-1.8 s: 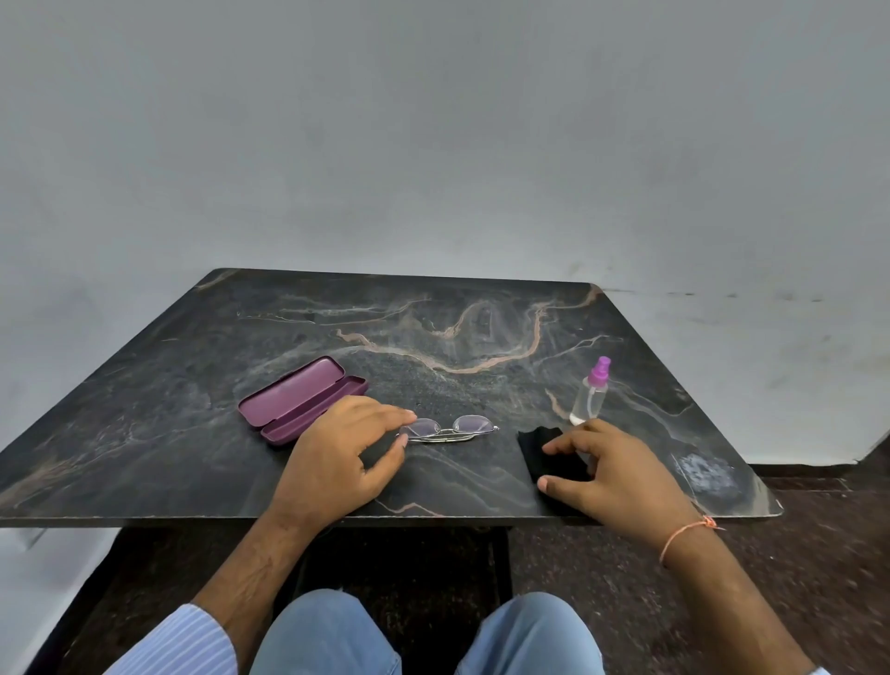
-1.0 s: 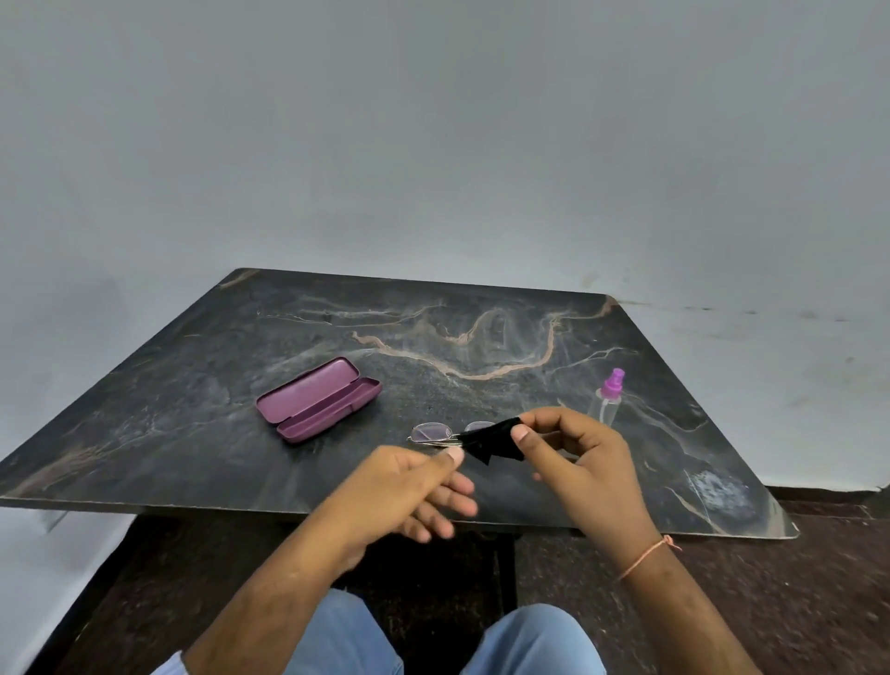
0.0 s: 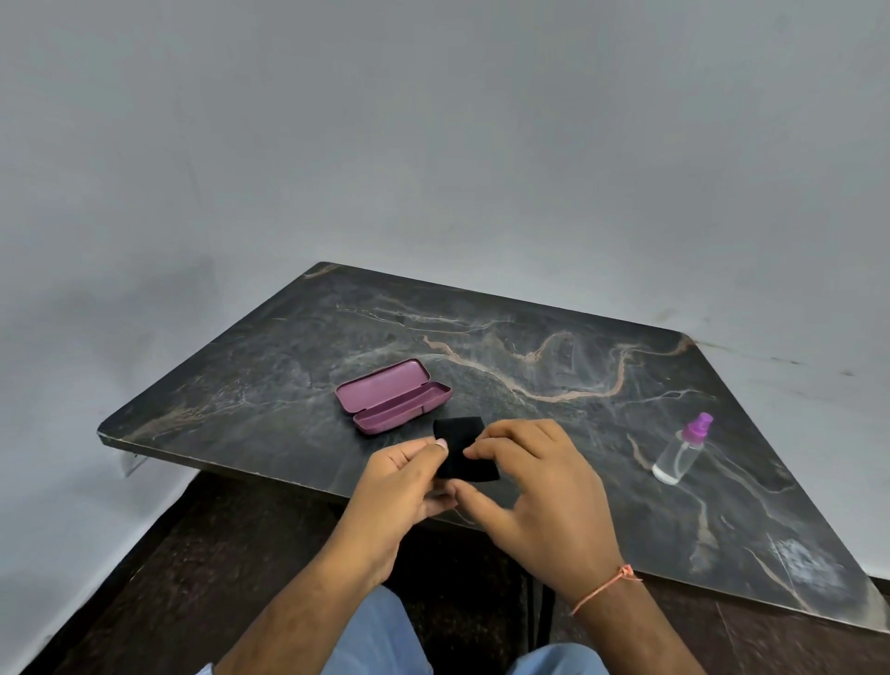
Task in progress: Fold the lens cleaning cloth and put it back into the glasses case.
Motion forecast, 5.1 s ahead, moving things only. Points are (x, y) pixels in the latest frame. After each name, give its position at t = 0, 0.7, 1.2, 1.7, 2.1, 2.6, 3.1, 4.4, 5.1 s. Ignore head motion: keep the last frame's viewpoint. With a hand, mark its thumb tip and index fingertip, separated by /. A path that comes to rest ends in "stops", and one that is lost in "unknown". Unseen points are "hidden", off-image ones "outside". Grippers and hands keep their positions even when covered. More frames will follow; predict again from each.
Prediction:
black lens cleaning cloth: (463, 448) (434, 437) (428, 416) (418, 406) (404, 381) (403, 402) (404, 409) (444, 401) (446, 403)
purple glasses case: (394, 397) (394, 397) (394, 397) (394, 397) (394, 397) (394, 397) (397, 388) (445, 385) (447, 386)
left hand: (446, 444)/(474, 451) (418, 436)/(447, 443) (388, 414)/(411, 406) (406, 423)/(403, 402) (376, 390)/(376, 391) (374, 411)/(356, 415) (379, 423)/(356, 399) (414, 406)/(417, 406) (413, 411)/(404, 400)
right hand: (454, 483)/(468, 457) (445, 455)/(441, 448) (469, 405)/(463, 400) (455, 376)/(452, 379) (449, 353)/(438, 354) (432, 386)/(431, 378) (436, 395)/(433, 380) (472, 402)/(481, 410) (474, 415)/(495, 404)

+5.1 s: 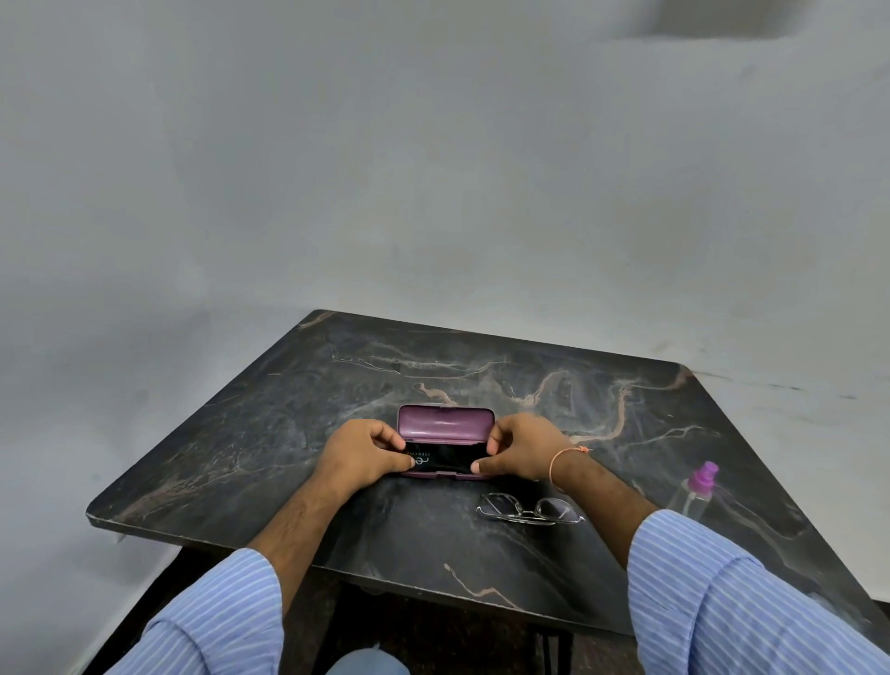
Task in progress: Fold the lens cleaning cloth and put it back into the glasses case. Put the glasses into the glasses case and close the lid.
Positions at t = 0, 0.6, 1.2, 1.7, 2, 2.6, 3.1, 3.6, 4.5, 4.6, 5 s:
black lens cleaning cloth: (445, 458) (448, 459) (448, 459) (448, 459) (459, 467) (463, 471) (449, 474) (441, 473) (441, 474) (441, 477) (454, 475)
purple glasses case: (445, 443) (447, 445) (445, 453) (447, 463) (453, 474) (457, 480) (446, 479) (427, 473) (426, 470) (430, 472) (421, 480)
metal-framed glasses: (530, 509) (530, 509) (517, 523) (516, 521) (514, 518) (527, 482) (500, 458) (476, 465) (464, 463) stops
left hand: (412, 468)/(402, 457) (408, 448)/(401, 435) (406, 453)/(407, 440) (410, 459)/(409, 444) (423, 475)/(418, 457) (431, 488)/(420, 465) (437, 492)/(409, 416) (439, 496)/(417, 415) (421, 497)/(420, 419) (422, 495)/(421, 419) (437, 494)/(421, 420)
right hand: (474, 470)/(495, 457) (513, 469)/(524, 470) (523, 520)/(518, 501) (526, 535)/(529, 518) (525, 538)/(530, 525) (512, 486)/(521, 487) (483, 448)/(477, 458) (465, 474)/(463, 468) (445, 467)/(440, 455) (440, 462)/(436, 457) (437, 463)/(444, 471)

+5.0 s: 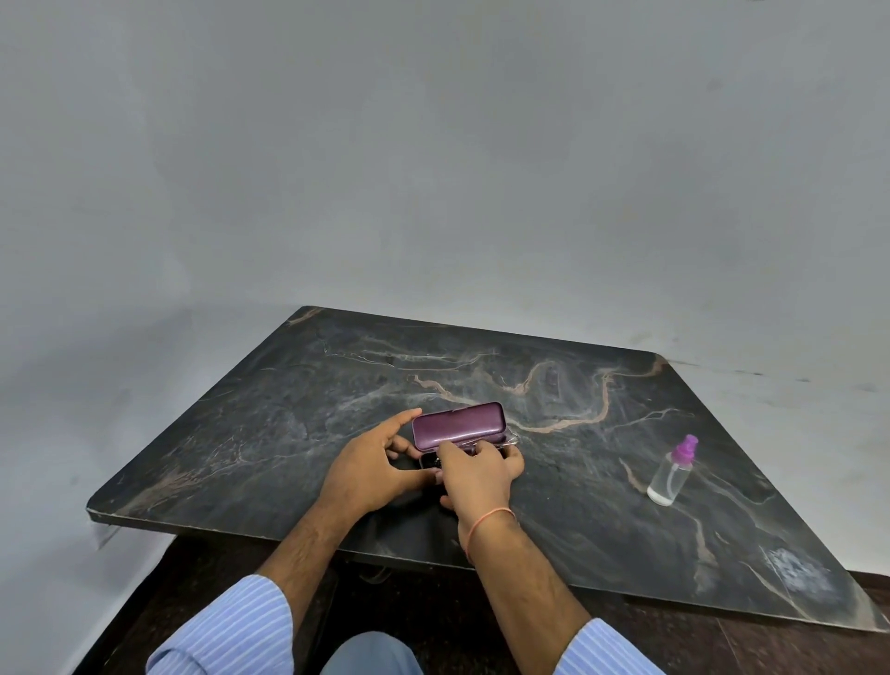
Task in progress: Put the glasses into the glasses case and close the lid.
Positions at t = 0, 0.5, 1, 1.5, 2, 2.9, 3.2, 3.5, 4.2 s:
black lens cleaning cloth: (455, 459) (474, 455) (459, 464) (470, 470) stops
purple glasses case: (463, 436) (464, 437) (457, 448) (461, 447) (458, 447) (468, 449) (467, 449) (470, 449) (477, 450)
right hand: (442, 445)/(447, 454) (440, 457)/(450, 445) (472, 452)/(452, 431) (473, 453)/(465, 445) (469, 451)/(479, 447) (498, 466)/(476, 435) (498, 467)/(477, 437) (502, 465)/(481, 437) (508, 448)/(507, 403)

